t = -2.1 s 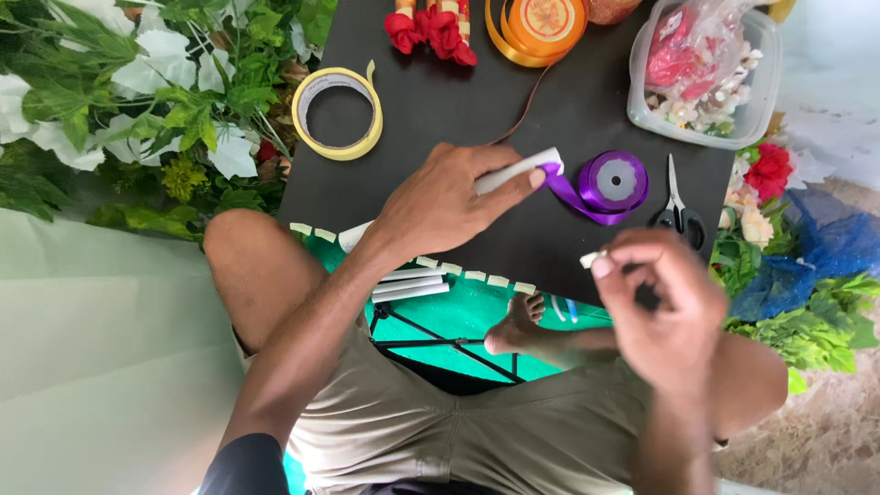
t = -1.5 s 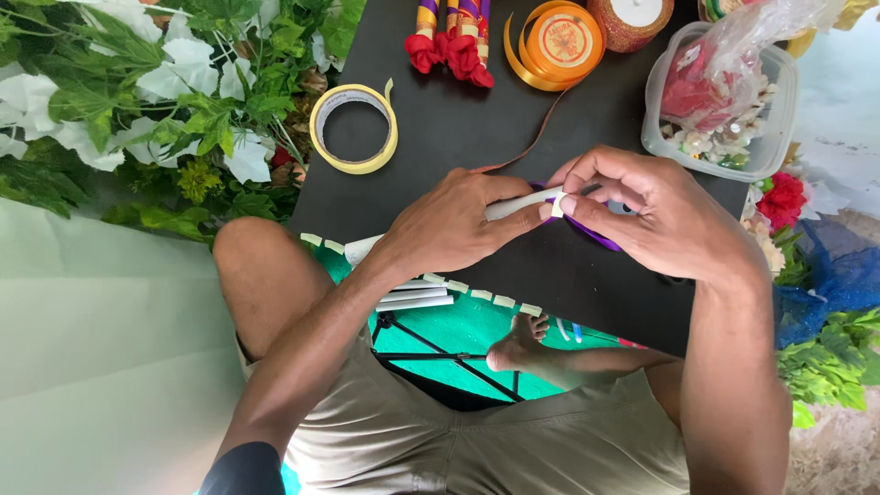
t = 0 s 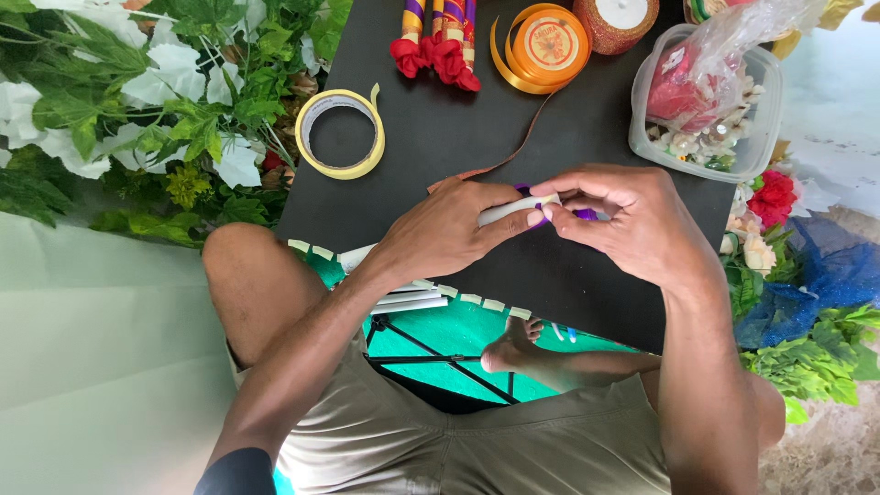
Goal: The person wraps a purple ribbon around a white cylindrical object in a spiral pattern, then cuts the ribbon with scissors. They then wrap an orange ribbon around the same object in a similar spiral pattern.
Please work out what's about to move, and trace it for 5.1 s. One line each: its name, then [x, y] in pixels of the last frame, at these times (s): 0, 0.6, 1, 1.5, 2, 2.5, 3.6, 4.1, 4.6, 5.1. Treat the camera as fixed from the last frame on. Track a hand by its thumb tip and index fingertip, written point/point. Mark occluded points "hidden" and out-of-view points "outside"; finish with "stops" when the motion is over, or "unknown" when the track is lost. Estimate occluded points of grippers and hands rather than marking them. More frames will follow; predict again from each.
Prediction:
white paper tube: [485, 217] [490, 218] [488, 217] [477, 225] [479, 228] [483, 233] [494, 228] [494, 235] [494, 237] [515, 222]
purple satin ribbon: [564, 216] [552, 219] [540, 197] [541, 198] [540, 186] [537, 180] [542, 174] [536, 180] [530, 184] [549, 167]
small piece of masking tape: [549, 199] [557, 205] [544, 163] [533, 154] [527, 150] hidden hidden hidden hidden [572, 148]
left hand: [536, 214]/[502, 233] [549, 201]/[504, 241] [535, 161]/[545, 197] [524, 150]/[523, 209] [498, 138]/[518, 211] [517, 144]/[522, 220] [521, 145]/[524, 224] [511, 147]/[501, 224] [513, 154]/[499, 233] [536, 164]/[530, 236]
right hand: [545, 216]/[535, 197] [553, 222]/[541, 193] [547, 224]/[542, 175] [522, 185]/[529, 202] [527, 191]/[539, 194] [531, 189]/[537, 195] [548, 191]/[545, 196] [541, 193]/[541, 207] [532, 198]/[533, 184] [550, 183]/[546, 186]

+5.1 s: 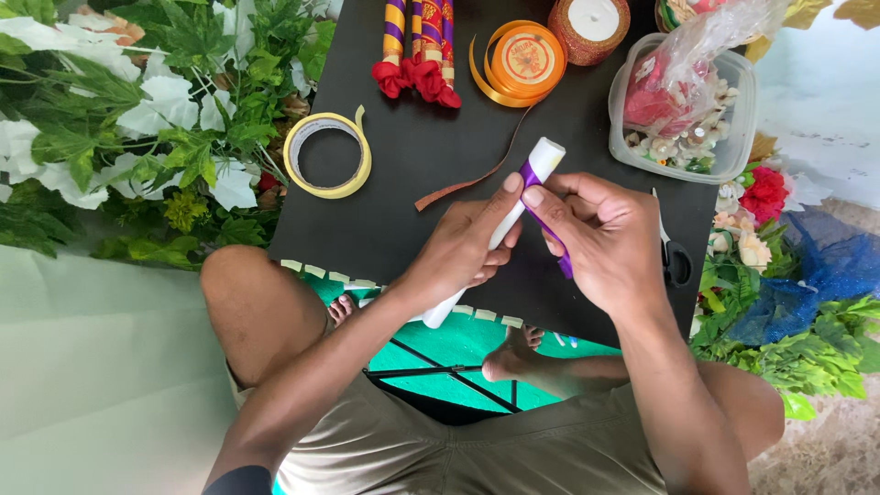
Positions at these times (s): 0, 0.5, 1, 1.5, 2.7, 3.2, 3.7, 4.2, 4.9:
white paper tube: [499, 234] [491, 224] [490, 229] [491, 229] [503, 222] [489, 213] [490, 217] [495, 222] [512, 213]
purple satin ribbon: [529, 179] [516, 183] [515, 184] [515, 185] [527, 180] [514, 178] [514, 181] [513, 189] [527, 180]
small piece of masking tape: [550, 159] [539, 141] [534, 142] [534, 141] [549, 136] [525, 119] [527, 122] [532, 131] [547, 124]
left hand: [515, 177]/[515, 247] [504, 160]/[505, 230] [501, 160]/[505, 233] [497, 156]/[503, 230] [515, 169]/[505, 246] [493, 147]/[491, 232] [491, 151]/[490, 233] [495, 157]/[483, 243] [512, 182]/[524, 238]
right hand: [530, 194]/[528, 197] [517, 197]/[515, 213] [521, 191]/[519, 209] [520, 192]/[518, 212] [529, 193]/[524, 195] [530, 194]/[526, 211] [527, 197]/[523, 215] [526, 206]/[520, 211] [530, 196]/[520, 196]

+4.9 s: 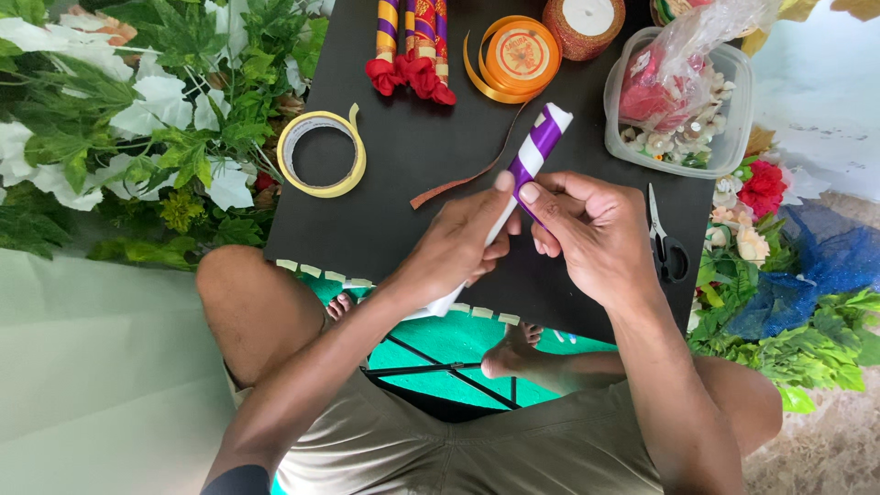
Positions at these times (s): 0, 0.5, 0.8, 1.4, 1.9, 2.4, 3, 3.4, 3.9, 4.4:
white paper tube: [506, 210] [493, 203] [487, 201] [485, 201] [491, 210] [497, 209] [495, 192] [495, 194] [498, 196] [502, 202]
purple satin ribbon: [521, 176] [511, 177] [503, 179] [503, 178] [502, 184] [509, 184] [509, 174] [508, 177] [507, 179] [510, 185]
left hand: [505, 178]/[518, 235] [494, 158]/[501, 222] [487, 153]/[496, 223] [486, 151]/[492, 223] [488, 155]/[487, 233] [492, 155]/[506, 235] [494, 152]/[498, 221] [491, 152]/[498, 223] [493, 152]/[497, 227] [493, 156]/[494, 235]
right hand: [524, 193]/[514, 193] [519, 191]/[514, 209] [517, 196]/[511, 213] [515, 197]/[509, 212] [511, 204]/[500, 196] [515, 203]/[506, 192] [522, 190]/[515, 198] [517, 193]/[511, 213] [518, 194]/[513, 212] [517, 202]/[505, 200]

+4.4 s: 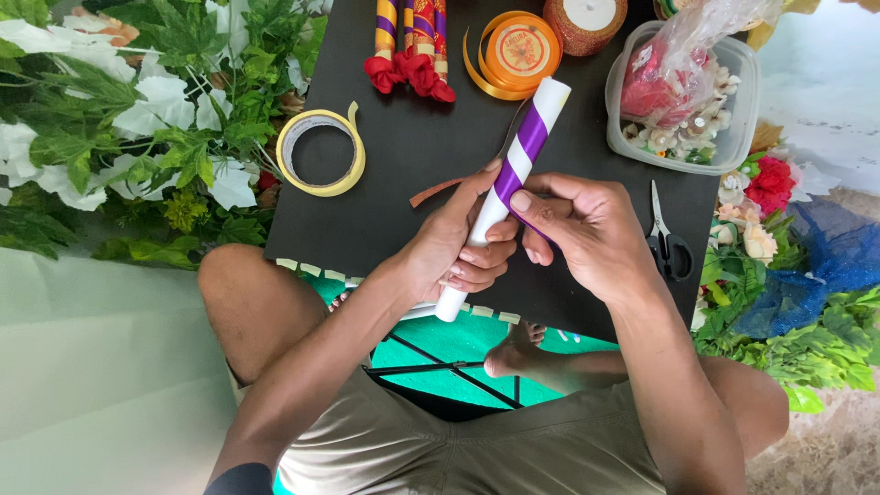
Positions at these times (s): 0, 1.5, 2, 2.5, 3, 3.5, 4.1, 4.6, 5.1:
white paper tube: [500, 199] [508, 181] [510, 184] [519, 183] [515, 174] [512, 174] [516, 176] [528, 165] [512, 160]
purple satin ribbon: [509, 183] [514, 174] [514, 180] [522, 179] [518, 177] [513, 177] [516, 180] [525, 172] [515, 172]
small piece of masking tape: hidden [561, 75] [565, 81] [581, 84] [555, 66] [551, 67] [556, 72] [577, 74] hidden
left hand: [491, 153]/[493, 233] [493, 154]/[497, 228] [494, 158]/[494, 233] [491, 163]/[526, 233] [497, 160]/[507, 228] [491, 157]/[503, 227] [493, 155]/[501, 229] [512, 179]/[512, 235] [497, 158]/[501, 224]
right hand: [516, 200]/[504, 198] [524, 189]/[518, 212] [525, 195]/[520, 201] [529, 190]/[519, 193] [521, 187]/[516, 201] [520, 188]/[515, 208] [521, 191]/[506, 198] [526, 187]/[516, 192] [522, 186]/[516, 206]

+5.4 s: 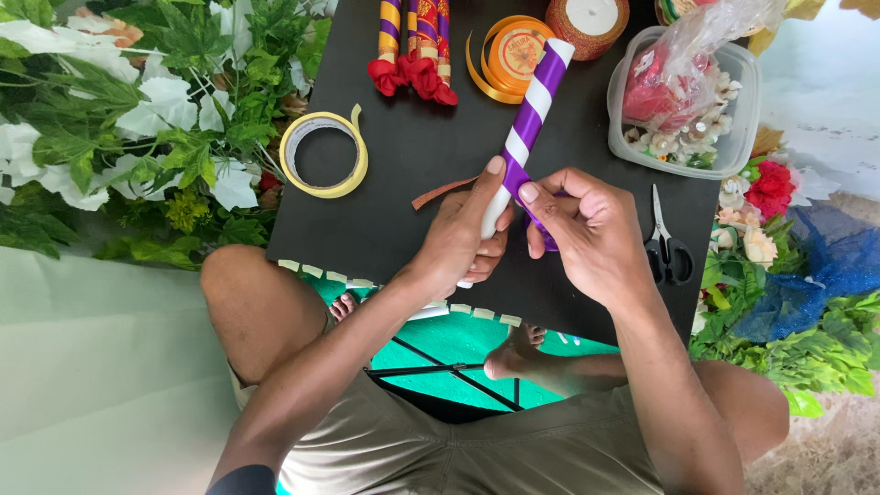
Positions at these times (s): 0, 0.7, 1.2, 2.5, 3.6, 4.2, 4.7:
white paper tube: [514, 162] [519, 167] [528, 170] [514, 157] [527, 162] [536, 156] [520, 136]
left hand: [496, 158]/[502, 226] [499, 157]/[505, 229] [507, 161]/[528, 241] [491, 151]/[496, 227] [495, 158]/[497, 238] [513, 176]/[511, 239] [496, 151]/[494, 224]

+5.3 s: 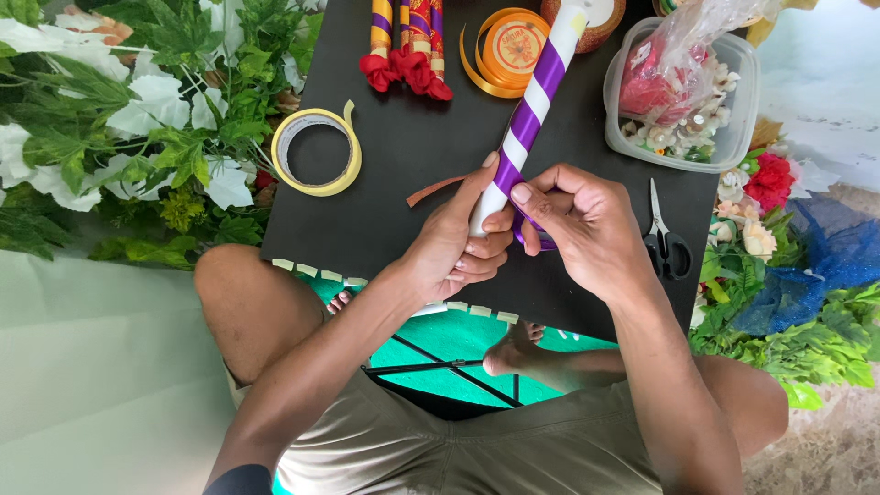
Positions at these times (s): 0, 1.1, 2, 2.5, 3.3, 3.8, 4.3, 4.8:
white paper tube: [520, 138] [535, 143] [519, 133] [529, 138] [538, 133] [501, 147] [496, 147] [492, 142]
purple satin ribbon: [509, 175] [518, 175] [505, 179] [507, 185] [514, 195] [500, 168] [497, 201] [495, 205]
small piece of masking tape: [579, 22] [595, 33] [566, 10] [579, 14] [574, 20] hidden hidden hidden
left hand: [488, 150]/[485, 224] [505, 171]/[503, 236] [486, 152]/[483, 225] [488, 159]/[480, 235] [508, 175]/[517, 170] [511, 186]/[511, 184] [506, 182]/[512, 186] [505, 179]/[520, 189]
right hand: [516, 189]/[512, 210] [518, 191]/[511, 196] [514, 195]/[516, 215] [516, 204]/[509, 199] [518, 206]/[510, 200] [501, 214]/[499, 217] [507, 214]/[509, 229] [491, 207]/[492, 223]

